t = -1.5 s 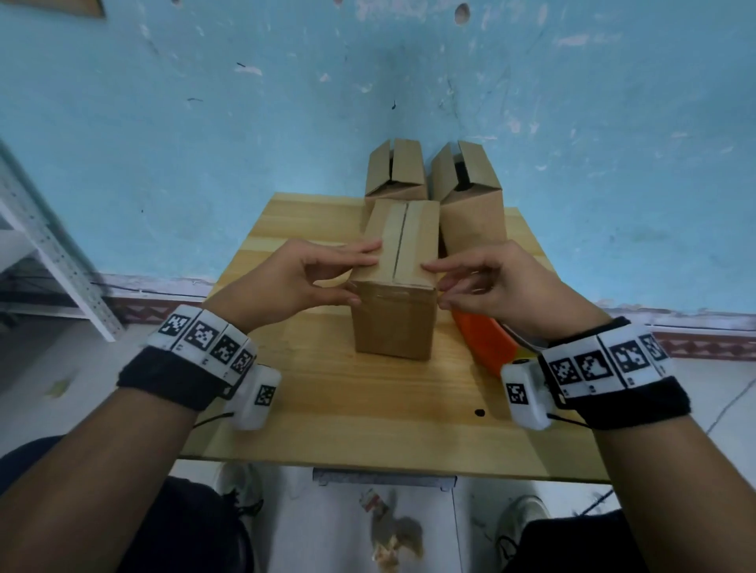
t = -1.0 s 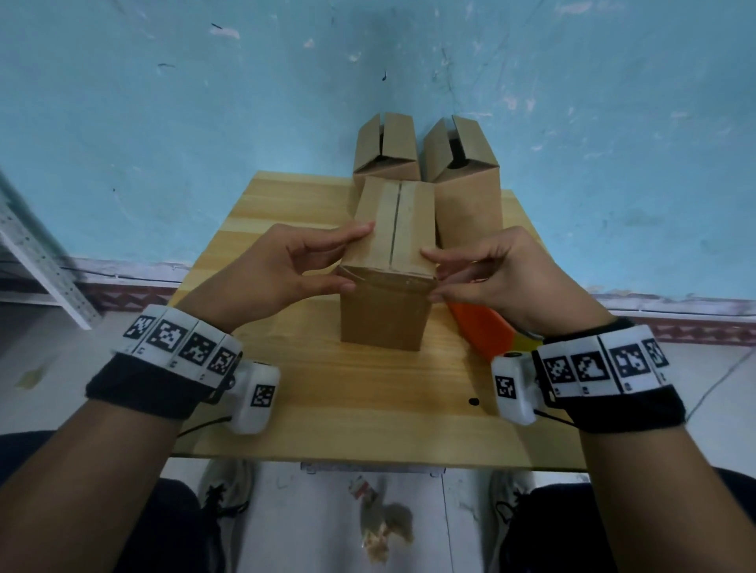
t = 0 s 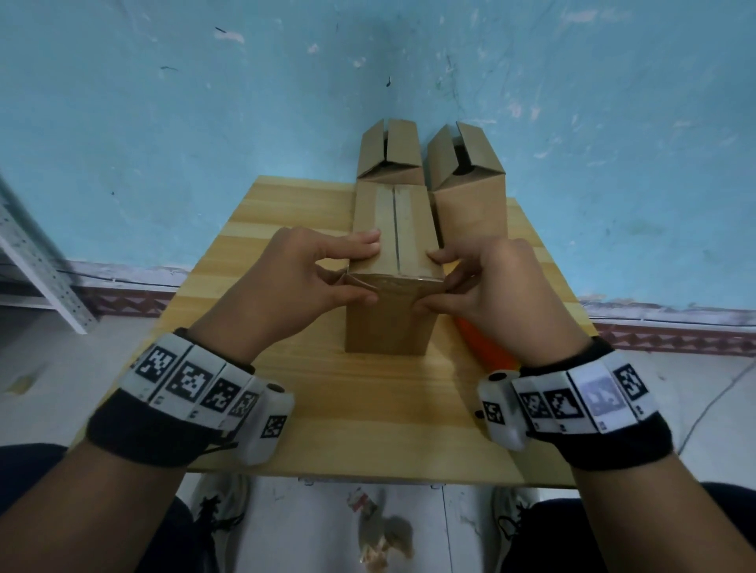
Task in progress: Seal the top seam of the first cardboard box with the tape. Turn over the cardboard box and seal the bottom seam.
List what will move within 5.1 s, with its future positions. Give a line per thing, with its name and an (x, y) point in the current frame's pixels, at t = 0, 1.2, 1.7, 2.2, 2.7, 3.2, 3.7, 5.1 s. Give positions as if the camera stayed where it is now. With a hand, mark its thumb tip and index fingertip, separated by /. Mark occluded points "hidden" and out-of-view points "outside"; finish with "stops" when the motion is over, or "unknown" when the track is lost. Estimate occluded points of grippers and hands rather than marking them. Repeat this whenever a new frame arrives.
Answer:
closed cardboard box with taped seam: (393, 272) (379, 273) (394, 305) (394, 265) stops
orange tape dispenser with clear tape roll: (488, 343) (488, 343) (488, 343) (488, 343) (514, 326) (509, 306) (526, 231) (391, 174)
left hand: (374, 298)/(378, 240) (316, 300)/(324, 162) (332, 281)/(360, 169) (391, 291)/(406, 203) (372, 254)/(385, 255) (370, 253)/(385, 247) (351, 228)/(377, 229) (300, 140)/(346, 175)
right hand: (415, 309)/(426, 259) (467, 260)/(462, 267) (427, 300)/(410, 233) (443, 264)/(439, 261) (502, 333)/(511, 311) (512, 328)/(529, 333) (556, 184)/(549, 259) (426, 132)/(418, 190)

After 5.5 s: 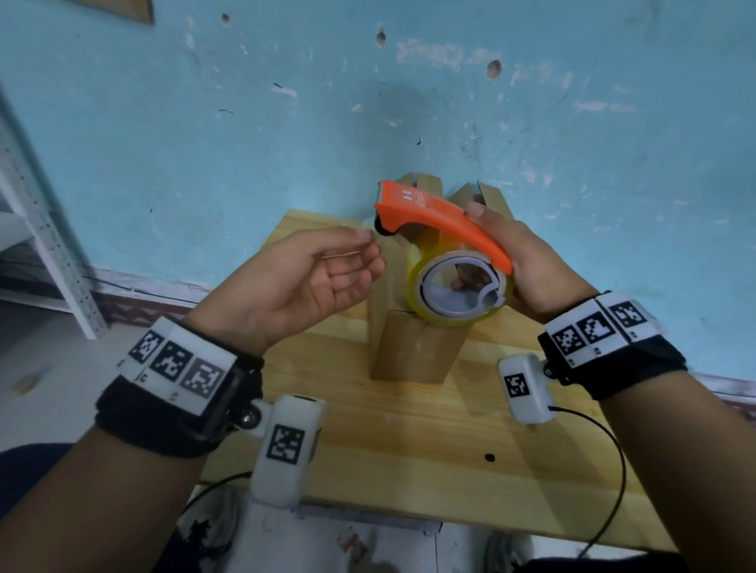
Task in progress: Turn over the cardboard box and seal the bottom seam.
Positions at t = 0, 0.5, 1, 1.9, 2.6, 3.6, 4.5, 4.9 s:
orange tape dispenser with clear tape roll: (450, 253) (446, 259) (442, 257) (461, 256) (461, 264) (456, 271) stops
left hand: (367, 233)/(371, 239) (374, 241)/(387, 244) (366, 230)/(375, 243) (368, 241)/(374, 242) (377, 246)/(380, 256) (380, 256)/(391, 269) (358, 237)/(362, 260) (357, 233)/(357, 248)
right hand: (466, 204)/(447, 248) (463, 207)/(452, 253) (462, 205)/(446, 253) (485, 202)/(472, 251) (474, 211)/(465, 259) (470, 216)/(465, 265) (466, 219)/(471, 276) (466, 218)/(470, 275)

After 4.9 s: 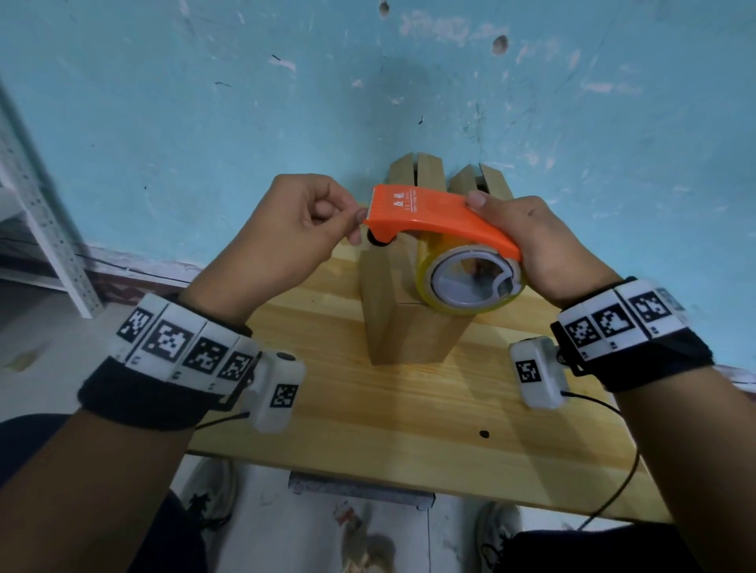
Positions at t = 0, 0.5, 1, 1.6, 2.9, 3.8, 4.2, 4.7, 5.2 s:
orange tape dispenser with clear tape roll: (456, 248) (460, 247) (496, 252) (514, 244) (493, 259) (483, 262) stops
left hand: (359, 209)/(359, 224) (378, 239)/(386, 241) (394, 253)/(407, 257) (393, 250)/(405, 256) (379, 314)/(387, 316) (396, 328)/(396, 335) (415, 350)/(412, 353) (389, 318)/(390, 313) (426, 358)/(392, 221)
right hand: (470, 195)/(471, 254) (473, 191)/(476, 253) (509, 197)/(521, 251) (533, 195)/(556, 237) (493, 212)/(488, 229) (483, 212)/(491, 238) (482, 211)/(495, 243) (483, 209)/(495, 244) (483, 211)/(486, 244)

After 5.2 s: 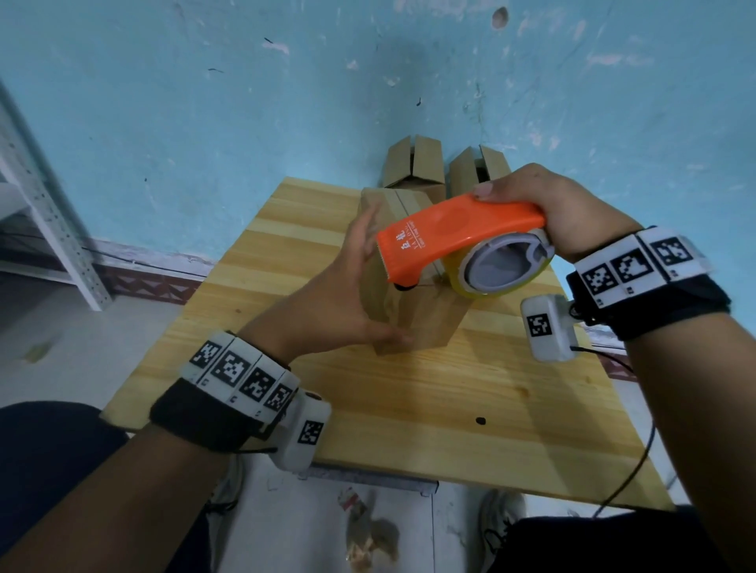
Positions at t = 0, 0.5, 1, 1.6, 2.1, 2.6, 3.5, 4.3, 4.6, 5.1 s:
closed cardboard box with taped seam: (410, 275) (414, 276) (419, 275) (419, 273) (419, 272) (412, 267) stops
orange tape dispenser with clear tape roll: (478, 245) (478, 244) (501, 245) (524, 245) (577, 265) (627, 291) (560, 263) (479, 207) (495, 199) (528, 210)
left hand: (416, 343)/(381, 204) (425, 296)/(371, 206) (438, 296)/(413, 243) (431, 297)/(409, 241) (422, 293)/(414, 245) (408, 291)/(393, 233) (425, 289)/(431, 245) (387, 264)/(408, 271) (382, 254)/(387, 266) (306, 231)/(304, 244)
right hand: (471, 189)/(478, 225) (471, 189)/(468, 220) (488, 190)/(535, 223) (520, 198)/(560, 229) (585, 225)/(588, 255) (642, 251)/(642, 275) (579, 214)/(575, 238) (511, 151)/(476, 163) (533, 153)/(512, 173) (554, 167)/(548, 187)

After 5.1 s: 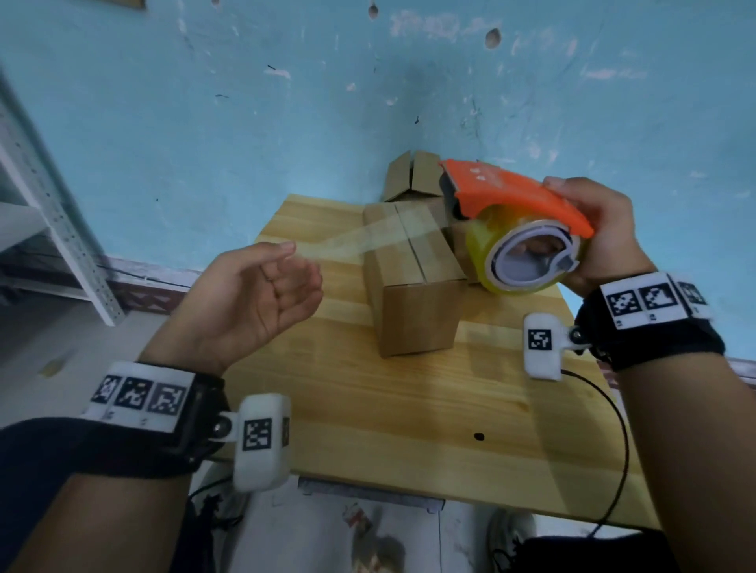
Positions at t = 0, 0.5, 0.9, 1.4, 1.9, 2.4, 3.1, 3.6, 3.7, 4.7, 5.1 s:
orange tape dispenser with clear tape roll: (516, 227) (473, 237) (475, 243) (469, 244) (477, 240) (471, 243) (477, 240) (474, 242) (473, 242) (467, 243) (467, 243)
left hand: (299, 252)/(297, 265) (334, 320)/(330, 328) (369, 332)/(370, 343) (376, 326)/(378, 340) (378, 337)/(374, 358) (359, 295)/(383, 289) (453, 278)/(396, 208) (395, 308)/(372, 242) (382, 305)/(367, 249) (375, 338)/(374, 330) (378, 344)/(370, 359)
right hand: (541, 185)/(533, 205) (483, 188)/(477, 200) (487, 194)/(487, 212) (485, 193)/(489, 214) (493, 191)/(497, 212) (483, 190)/(491, 212) (492, 194)/(489, 215) (487, 191)/(484, 212) (486, 192)/(482, 214) (483, 191)/(473, 210) (480, 191)/(479, 212)

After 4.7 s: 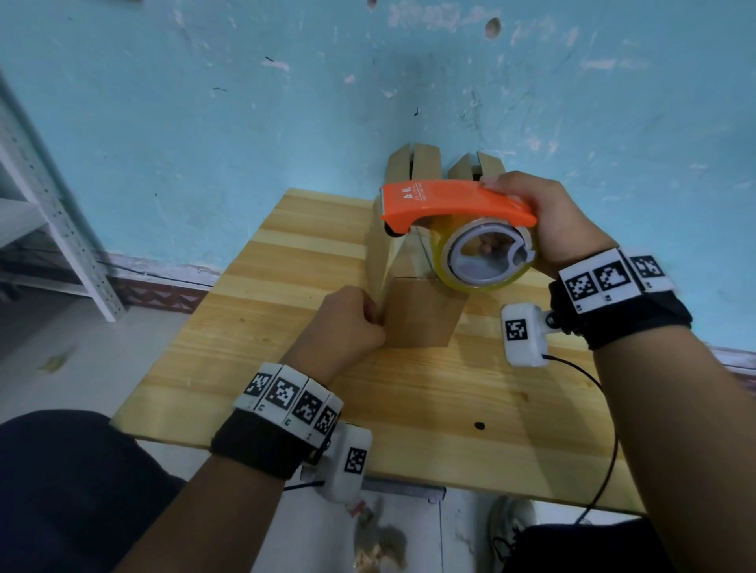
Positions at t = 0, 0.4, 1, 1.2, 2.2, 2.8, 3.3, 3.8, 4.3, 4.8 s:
orange tape dispenser with clear tape roll: (468, 234) (468, 234) (468, 234) (468, 235) (526, 268) (541, 271) (562, 275) (578, 301) (584, 302) (596, 274)
left hand: (377, 330)/(376, 322) (380, 336)/(372, 351) (418, 355)/(387, 351) (407, 346)/(375, 304) (417, 313)/(416, 246) (427, 313)/(426, 257) (417, 314)/(421, 253) (394, 309)/(406, 247) (387, 308)/(398, 248) (386, 306)/(398, 246)
right hand: (484, 181)/(474, 200) (481, 181)/(480, 203) (481, 181)/(477, 205) (483, 183)/(481, 206) (527, 221)/(515, 252) (550, 230)/(538, 260) (578, 237)/(561, 264) (602, 269)/(575, 290) (597, 272)/(583, 290) (638, 250)/(602, 261)

